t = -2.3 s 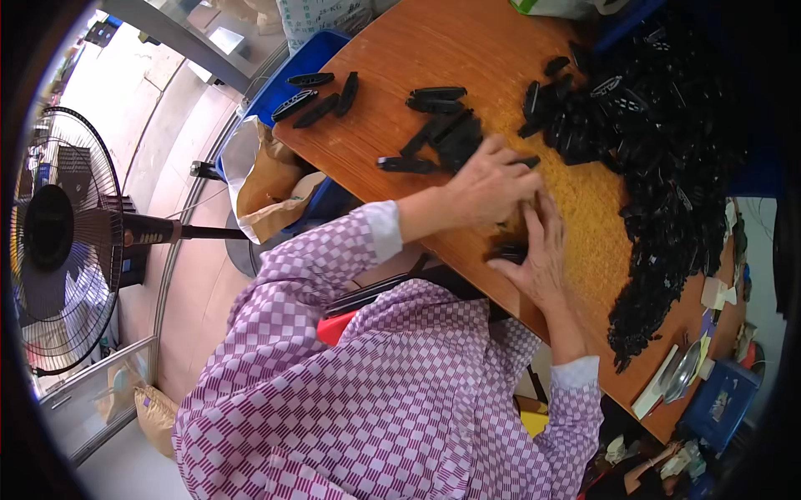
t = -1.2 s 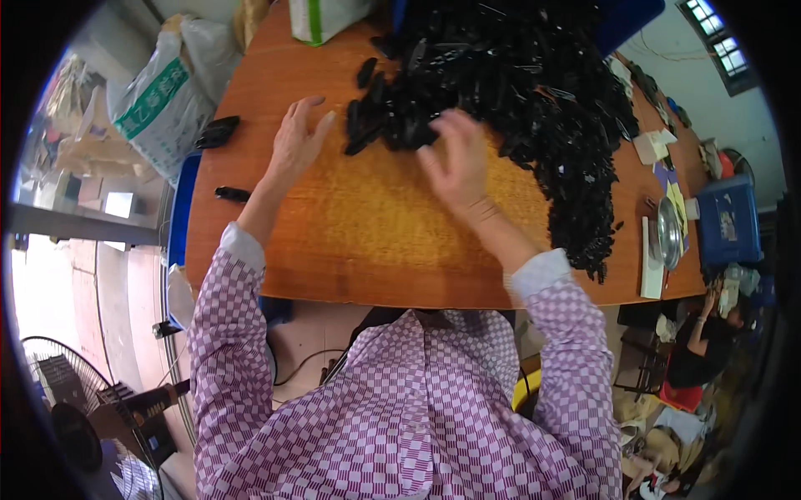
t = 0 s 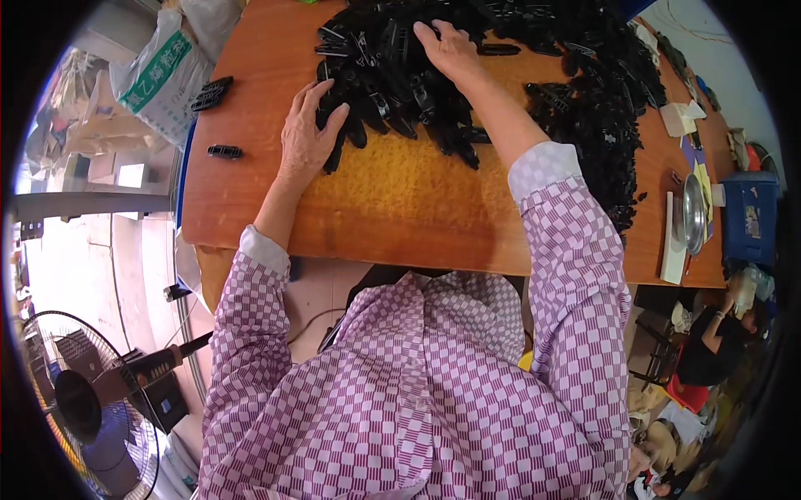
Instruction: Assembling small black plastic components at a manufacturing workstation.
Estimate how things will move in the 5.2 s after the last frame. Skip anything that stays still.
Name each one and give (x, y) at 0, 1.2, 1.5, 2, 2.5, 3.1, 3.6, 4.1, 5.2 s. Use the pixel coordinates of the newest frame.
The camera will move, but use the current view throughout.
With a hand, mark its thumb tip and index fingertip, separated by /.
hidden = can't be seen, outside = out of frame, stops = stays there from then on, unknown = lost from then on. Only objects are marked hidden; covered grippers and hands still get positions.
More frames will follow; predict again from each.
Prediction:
heap of black plastic housings: (394, 75) (385, 97) stops
black plastic housing: hidden (496, 151) (477, 206) (484, 202) (505, 211) (519, 219) (510, 222) (516, 233) hidden
black plastic housing: hidden (493, 119) (493, 119) (493, 119) (493, 119) (493, 119) (493, 119) (493, 119) (504, 132)
small black plastic insert: hidden hidden (554, 174) (530, 192) (527, 220) (529, 230) hidden hidden hidden
left hand: (345, 107)/(329, 83) (494, 174)/(483, 153) (491, 203)/(486, 198) (476, 203)/(493, 191) (499, 221)/(511, 194) (511, 230)/(523, 203) (501, 235)/(515, 204) (517, 258)/(527, 205) (513, 151)/(502, 126)
right hand: (416, 28)/(437, 21) (569, 172)/(571, 164) (564, 187)/(567, 179) (543, 196)/(545, 193) (531, 235)/(537, 232) (526, 239)/(536, 240) (518, 237)/(526, 226) (511, 248)/(512, 227) (581, 223)/(590, 219)

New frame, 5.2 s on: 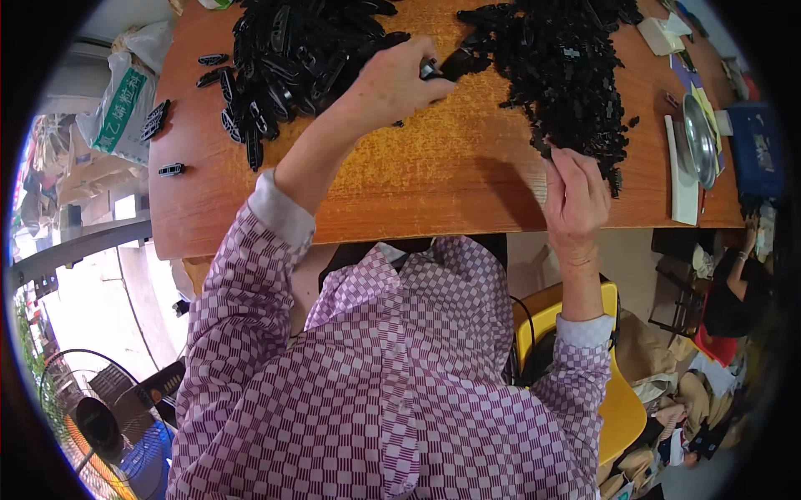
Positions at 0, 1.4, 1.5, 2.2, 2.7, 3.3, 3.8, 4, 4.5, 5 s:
black plastic housing: hidden (420, 228) (420, 228) (437, 180) (411, 182) hidden hidden hidden (199, 167) (199, 167)
black plastic housing: (429, 69) (464, 219) (465, 219) (472, 165) (443, 161) (218, 160) (219, 152) (220, 149) (222, 141) (222, 141)
small black plastic insert: (546, 150) (473, 201) (474, 201) hidden hidden hidden hidden hidden hidden hidden
small black plastic insert: hidden hidden hidden hidden hidden (536, 137) (546, 129) (542, 127) (492, 153) hidden
left hand: (448, 88)/(431, 64) (460, 240)/(483, 213) (462, 236)/(484, 211) (465, 195)/(467, 138) (435, 202)/(449, 138) (224, 171)/(220, 141) (375, 55)/(399, 10) (394, 42)/(398, 25) (467, 172)/(476, 139) (454, 179)/(472, 150)
right hand: (552, 157)/(560, 150) (487, 205)/(480, 201) (488, 205)/(481, 200) (484, 176)/(487, 141) (438, 178)/(441, 154) (546, 145)/(550, 131) (546, 137)/(548, 132) (545, 133)/(549, 129) (499, 162)/(503, 154) (482, 174)/(488, 166)

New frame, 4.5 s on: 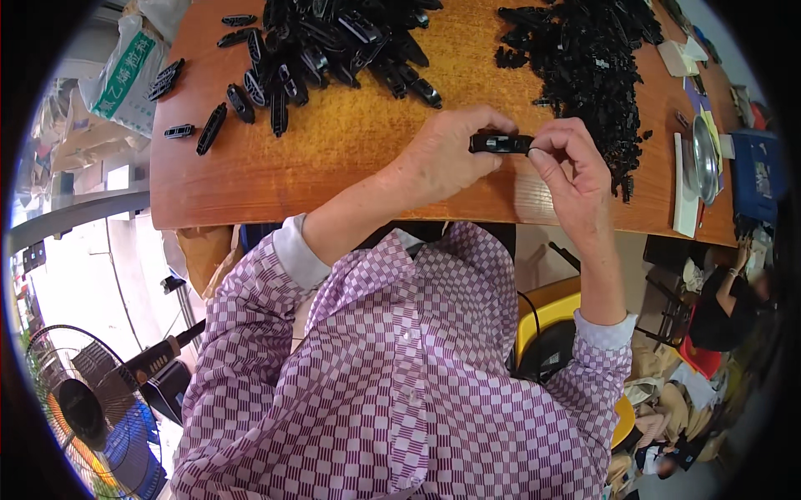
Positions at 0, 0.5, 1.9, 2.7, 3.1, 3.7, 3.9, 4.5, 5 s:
heap of black plastic housings: (335, 44) (335, 44) (335, 44) (335, 44) (335, 44) (335, 44) (335, 44) (335, 44) outside
black plastic housing: (179, 130) (179, 130) (179, 130) (179, 130) (179, 130) (179, 130) (175, 136) (148, 149) (148, 149)
black plastic housing: (240, 102) (240, 102) (240, 102) (240, 102) (240, 102) (240, 102) (240, 102) (256, 91) hidden
black plastic housing: (502, 144) (496, 156) (456, 116) (338, 232) (355, 246) hidden hidden hidden hidden
left hand: (499, 160)/(509, 131) (488, 165)/(509, 140) (466, 135)/(460, 101) (380, 228)/(340, 172) (393, 242)/(356, 182) (256, 147)/(248, 134) (236, 119)/(228, 108) (262, 104)/(252, 76) (261, 83)/(258, 62)
right hand: (534, 154)/(538, 147) (516, 164)/(523, 157) (492, 130)/(501, 123) (370, 219)/(361, 165) (376, 237)/(366, 189) (407, 182)/(404, 143) (472, 136)/(467, 125) (367, 169)/(349, 129) (315, 63)/(297, 58)

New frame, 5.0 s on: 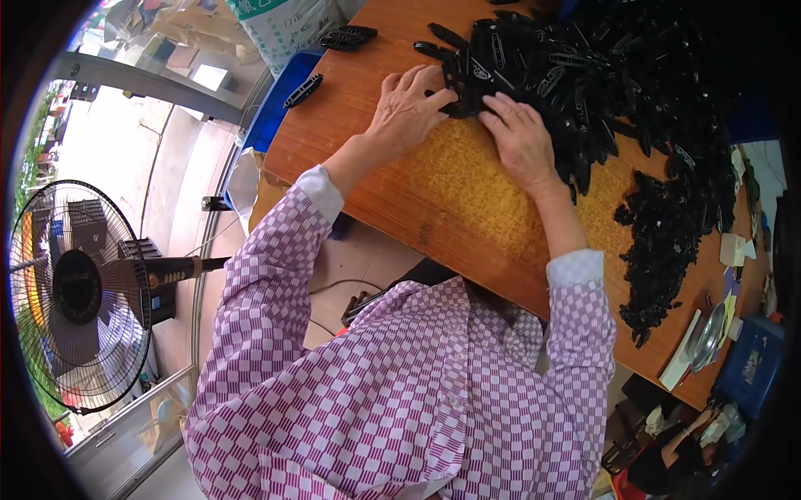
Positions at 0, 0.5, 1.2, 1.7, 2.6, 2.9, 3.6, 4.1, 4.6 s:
heap of black plastic housings: (538, 81) (565, 128) stops
black plastic housing: hidden (394, 72) (366, 105) stops
black plastic housing: hidden hidden (538, 207) (547, 232) (532, 261) (525, 272) (565, 242) hidden hidden
black plastic housing: hidden (571, 204) (571, 204) (571, 204) (571, 204) (571, 204) (571, 204) (570, 215) (553, 230)
small black plastic insert: hidden hidden (619, 207) (615, 238) hidden hidden hidden hidden hidden
left hand: (446, 111)/(456, 93) (387, 76)/(385, 63) (530, 189)/(538, 190) (537, 216)/(542, 217) (534, 243)/(540, 246) (535, 260)/(539, 254) (555, 265)/(577, 224) (552, 223)/(571, 205) (533, 224)/(552, 224)
right hand: (500, 130)/(489, 114) (575, 218)/(580, 207) (618, 212)/(624, 211) (620, 248)/(625, 237) (548, 275)/(552, 269) (544, 278)/(547, 271) (558, 253)/(566, 230) (634, 231)/(637, 214) (627, 222)/(632, 216)

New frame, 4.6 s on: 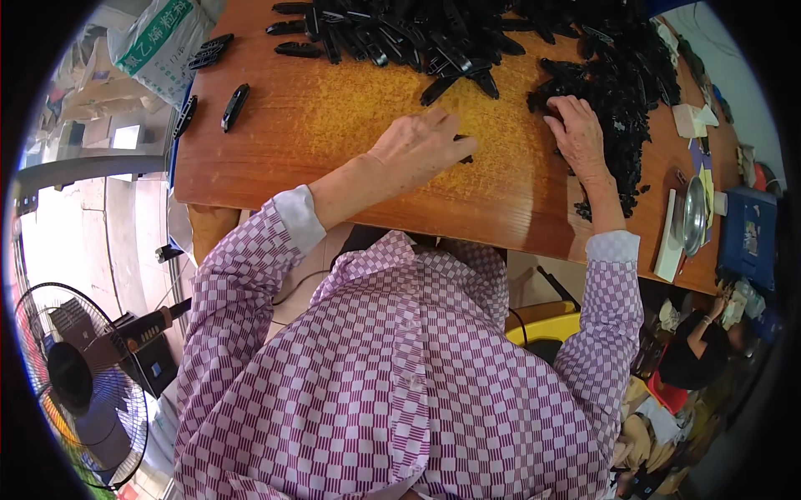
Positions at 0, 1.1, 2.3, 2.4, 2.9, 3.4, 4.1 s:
black plastic housing: hidden (368, 198) (404, 234) (407, 236) (423, 227) (442, 199) hidden
black plastic housing: (463, 149) (404, 149) (454, 179) (458, 180) (467, 172) (471, 179) (337, 141)
small black plastic insert: hidden (539, 107) (502, 176) (500, 177) (481, 178) hidden hidden
left hand: (439, 151)/(458, 143) (399, 151)/(414, 139) (449, 182)/(463, 165) (452, 184)/(466, 166) (467, 185)/(476, 165) (473, 206)/(478, 156) (335, 157)/(342, 135)
right hand: (551, 115)/(554, 107) (542, 102)/(544, 100) (509, 189)/(508, 189) (505, 190)/(504, 192) (478, 187)/(484, 190) (476, 189)/(482, 167) (504, 123)/(518, 105)

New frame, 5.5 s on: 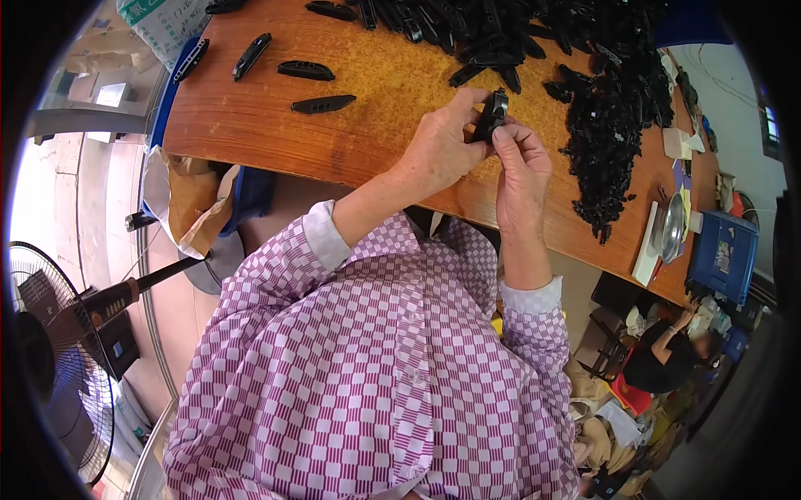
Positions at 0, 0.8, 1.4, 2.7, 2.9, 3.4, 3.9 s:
black plastic housing: (492, 117) (486, 134) (379, 80) stops
left hand: (485, 141)/(482, 94) (474, 146)/(491, 118) (482, 74)/(496, 65) (492, 131)/(503, 127) (492, 139)/(502, 131) (497, 155)/(518, 113) (414, 158)/(444, 149)
right hand: (499, 132)/(500, 130) (509, 136)/(508, 123) (550, 92)/(554, 86) (514, 149)/(515, 139) (507, 150)/(506, 134) (507, 144)/(506, 126) (567, 166)/(572, 154)

